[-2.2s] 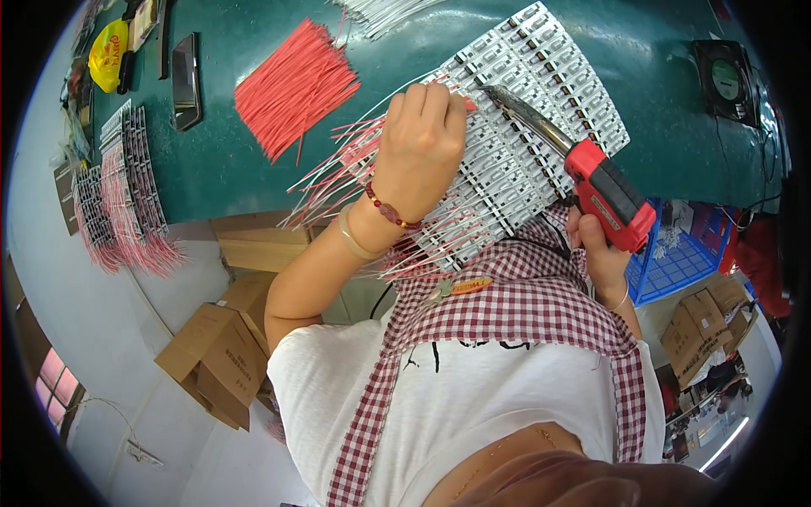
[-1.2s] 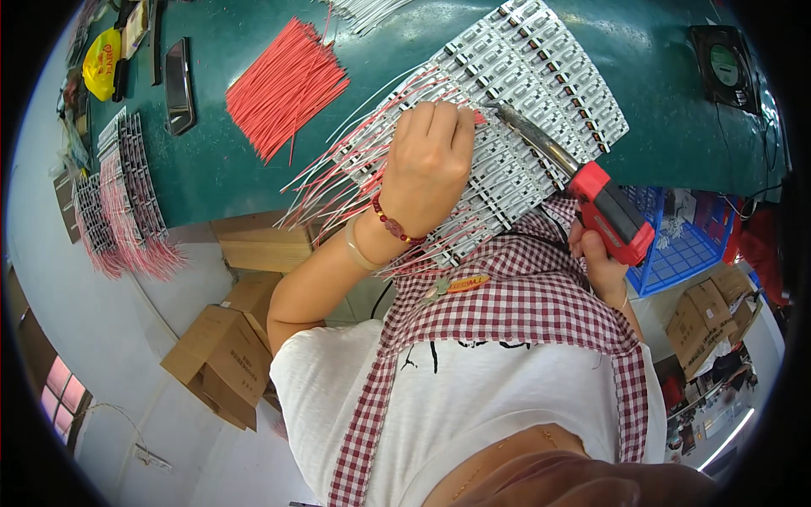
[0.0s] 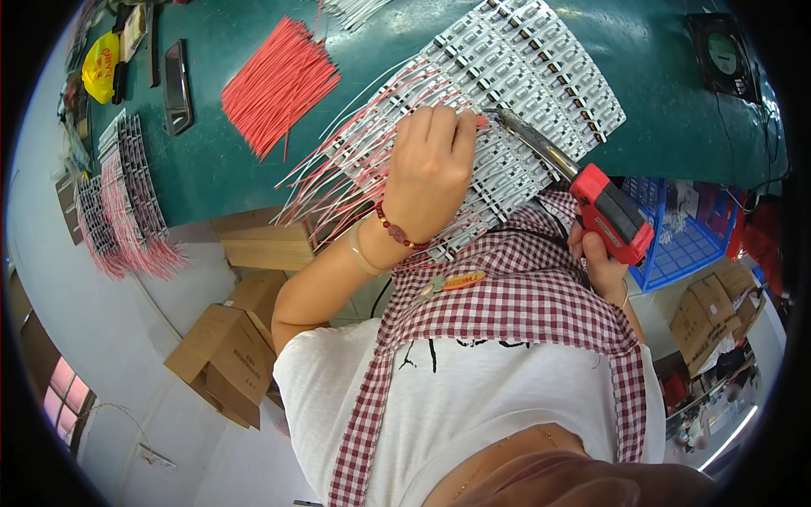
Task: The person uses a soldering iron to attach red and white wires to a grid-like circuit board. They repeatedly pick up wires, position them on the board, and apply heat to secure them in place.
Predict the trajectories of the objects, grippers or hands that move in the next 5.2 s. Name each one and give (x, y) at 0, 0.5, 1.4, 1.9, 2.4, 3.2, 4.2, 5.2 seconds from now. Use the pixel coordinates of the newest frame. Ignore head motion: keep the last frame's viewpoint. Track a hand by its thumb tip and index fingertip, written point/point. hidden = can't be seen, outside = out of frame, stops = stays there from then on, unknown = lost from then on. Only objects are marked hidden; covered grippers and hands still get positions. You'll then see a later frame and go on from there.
red soldering gun: (596, 194) (602, 196) (600, 200) (598, 209) (592, 209) (607, 215) (608, 221) (607, 227)
small bunch of red wires: (480, 122) (479, 120) (480, 120) (492, 134) (490, 134) (489, 133) (495, 141) (506, 152)
left hand: (458, 142)/(472, 113) (460, 140)/(473, 113) (462, 140)/(473, 117) (466, 153)/(481, 125) (466, 151)/(481, 126) (468, 148)/(479, 126) (472, 157)/(483, 135) (479, 167)/(496, 143)
right hand: (581, 235)/(575, 220) (586, 237)/(579, 221) (579, 240)/(574, 235) (579, 247)/(574, 240) (573, 244)/(573, 228) (584, 252)/(577, 238) (586, 257)/(579, 246) (588, 262)/(581, 250)

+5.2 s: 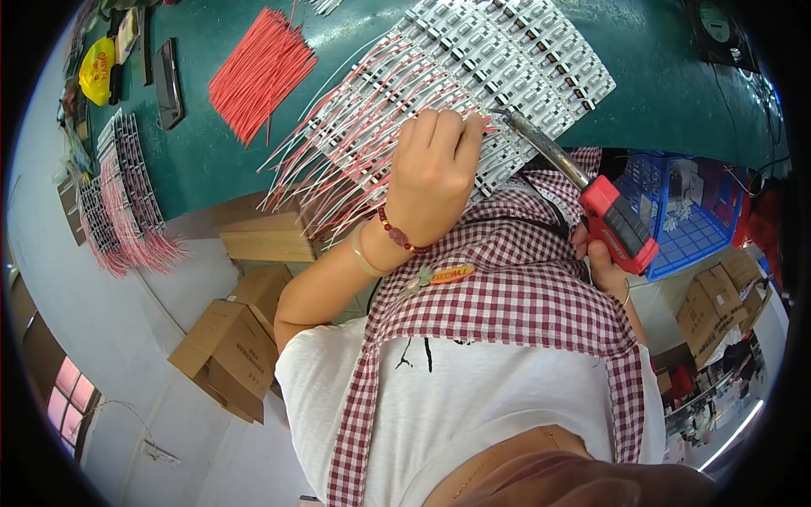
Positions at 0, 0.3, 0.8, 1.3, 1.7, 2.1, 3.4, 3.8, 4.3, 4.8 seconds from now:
red soldering gun: (604, 205) (597, 204) (595, 204) (601, 205) (609, 208) (605, 212) (602, 220) (608, 225) stops
small bunch of red wires: (489, 125) (487, 126) (484, 124) (485, 123) (484, 121) (496, 132) (503, 139) (504, 141) (511, 150) (509, 147)
left hand: (462, 143)/(477, 117) (463, 141)/(476, 117) (464, 138)/(474, 118) (463, 138)/(473, 118) (461, 136)/(471, 118) (473, 146)/(484, 128) (486, 147)/(492, 139) (484, 149)/(492, 137) (492, 160)/(504, 153) (496, 157)/(504, 151)
right hand: (585, 243)/(578, 231) (578, 242)/(574, 228) (576, 242)/(574, 225) (581, 240)/(576, 228) (591, 242)/(582, 233) (586, 247)/(579, 236) (585, 256)/(578, 241) (592, 259)/(583, 240) (592, 262)/(583, 249) (589, 264)/(582, 242)

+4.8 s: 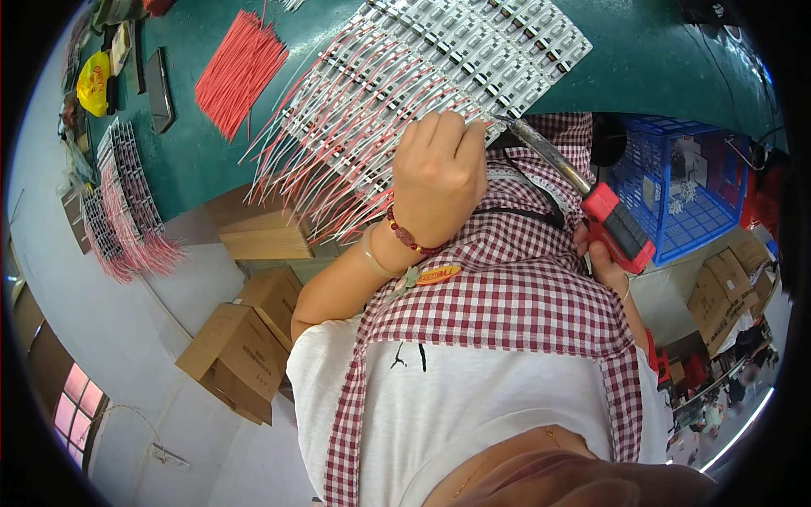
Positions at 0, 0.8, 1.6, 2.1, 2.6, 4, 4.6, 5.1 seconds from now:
red soldering gun: (603, 209) (600, 208) (601, 211) (606, 214) (607, 217) (673, 141) (684, 125) (693, 101)
left hand: (475, 136)/(482, 128) (468, 139)/(481, 124) (471, 141)/(477, 125) (472, 136)/(479, 124) (474, 146)/(489, 129) (295, 71)/(288, 70) outside outside
right hand: (586, 245)/(579, 223) (583, 244)/(578, 232) (580, 244)/(576, 233) (587, 248)/(581, 233) (590, 248)/(582, 231) (673, 176)/(639, 142) (682, 158)/(654, 125) (691, 129)/(658, 102)

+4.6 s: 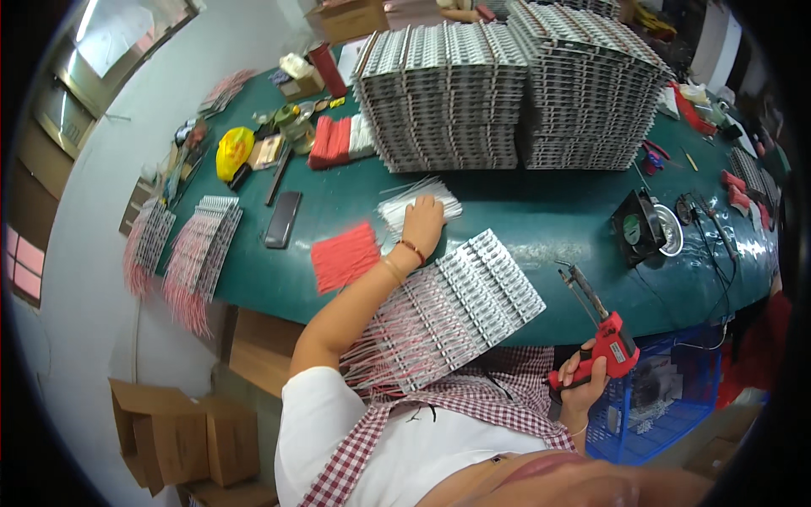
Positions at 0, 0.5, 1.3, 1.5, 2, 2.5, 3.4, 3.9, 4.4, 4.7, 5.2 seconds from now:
red soldering gun: (611, 337) (616, 319) (605, 316) (607, 319) (611, 320) (613, 325) (617, 323) (613, 320) (589, 303) (574, 294) (573, 291)
white grid circuit board: (447, 311) (447, 311) (447, 311) (447, 311) (447, 311) (447, 311) (447, 311) (447, 311) (447, 311) (466, 308) (456, 302)
small bunch of white wires: hidden (421, 185) (379, 202) (346, 188) (380, 201) (412, 209) (419, 204) (409, 197) (429, 246) (421, 239) hidden
left hand: (446, 220)/(440, 212) (424, 192)/(421, 194) (383, 213)/(371, 216) (355, 200)/(343, 204) (382, 210)/(375, 211) (422, 214)/(421, 216) (425, 213)/(418, 210) (415, 201)/(419, 213) (422, 222)/(427, 233) (408, 225)/(414, 232) (450, 341)/(459, 337)
right hand: (609, 357)/(590, 344) (614, 337)/(593, 329) (601, 334)/(582, 326) (603, 335)/(584, 327) (607, 335)/(587, 329) (610, 342)/(590, 333) (610, 341)/(593, 332) (609, 337)/(588, 329) (590, 320)/(567, 311) (575, 307)/(552, 301) (574, 304)/(552, 300)

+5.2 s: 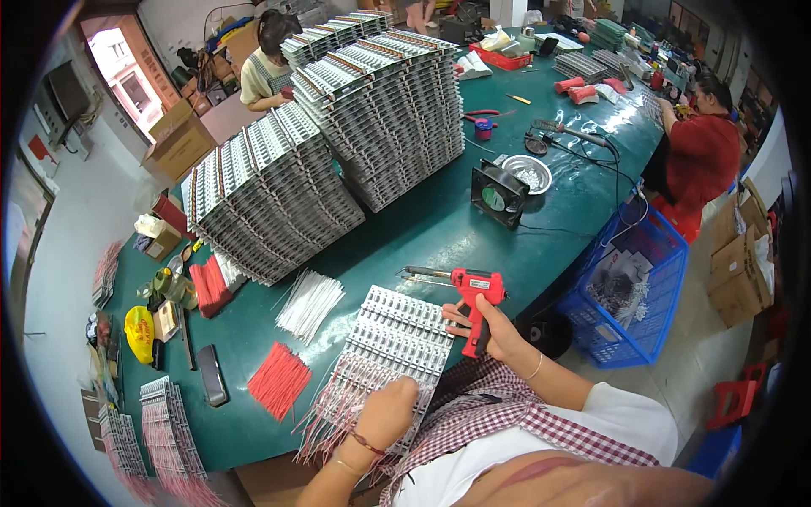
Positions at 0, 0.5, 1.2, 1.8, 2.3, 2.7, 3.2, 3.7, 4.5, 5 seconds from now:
red soldering gun: (473, 285) (478, 299) (500, 293) (463, 291) (447, 311) (438, 325) (438, 327) (437, 335) (452, 325) (449, 338)
small bunch of white wires: hidden hidden (306, 326) (404, 346) (434, 360) (434, 359) (431, 360) (431, 363) (434, 368) (435, 369)
left hand: (403, 394)/(408, 386) (407, 412)/(408, 408) (310, 323)/(319, 325) (397, 350)/(406, 344) (438, 364)/(440, 367) (433, 363)/(434, 365) (427, 367)/(427, 363) (427, 367)/(428, 365) (432, 374)/(429, 374) (432, 376)/(431, 377)
right hand: (481, 295)/(461, 305) (483, 310)/(464, 319) (501, 310)/(482, 311) (455, 327)/(446, 317) (443, 346)/(441, 341) (439, 361)/(441, 328) (437, 361)/(443, 331) (439, 368)/(440, 337) (446, 365)/(442, 352) (442, 372)/(440, 345)

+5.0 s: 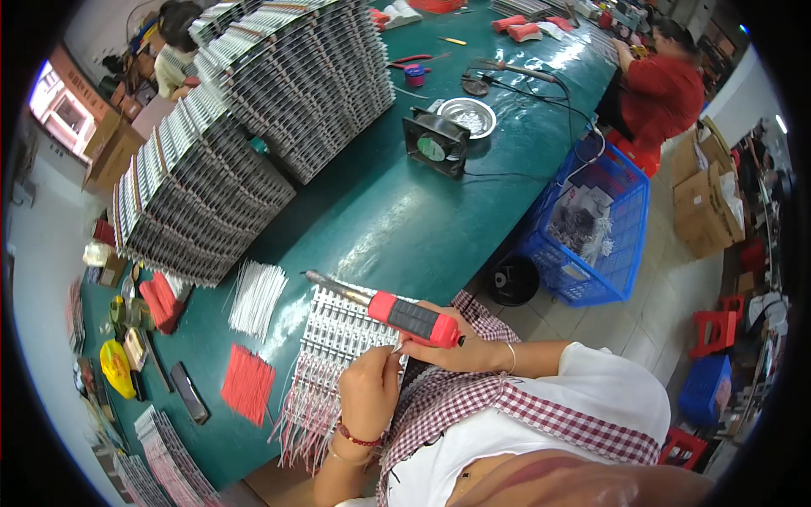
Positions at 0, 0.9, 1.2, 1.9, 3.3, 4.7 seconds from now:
red soldering gun: (402, 314) (358, 325) (374, 318) (383, 307) (397, 289) (397, 291)
small bunch of white wires: (394, 350) (360, 357) (372, 350) (381, 341) stops
left hand: (392, 358)/(392, 359) (369, 356)/(367, 357) (381, 348)/(378, 350) (390, 341)/(384, 346) (390, 339)/(384, 343) (390, 345)/(380, 350)
right hand: (402, 353)/(394, 323) (382, 357)/(368, 319) (393, 349)/(386, 318) (397, 343)/(393, 309) (400, 334)/(396, 317) (397, 346)/(391, 325)

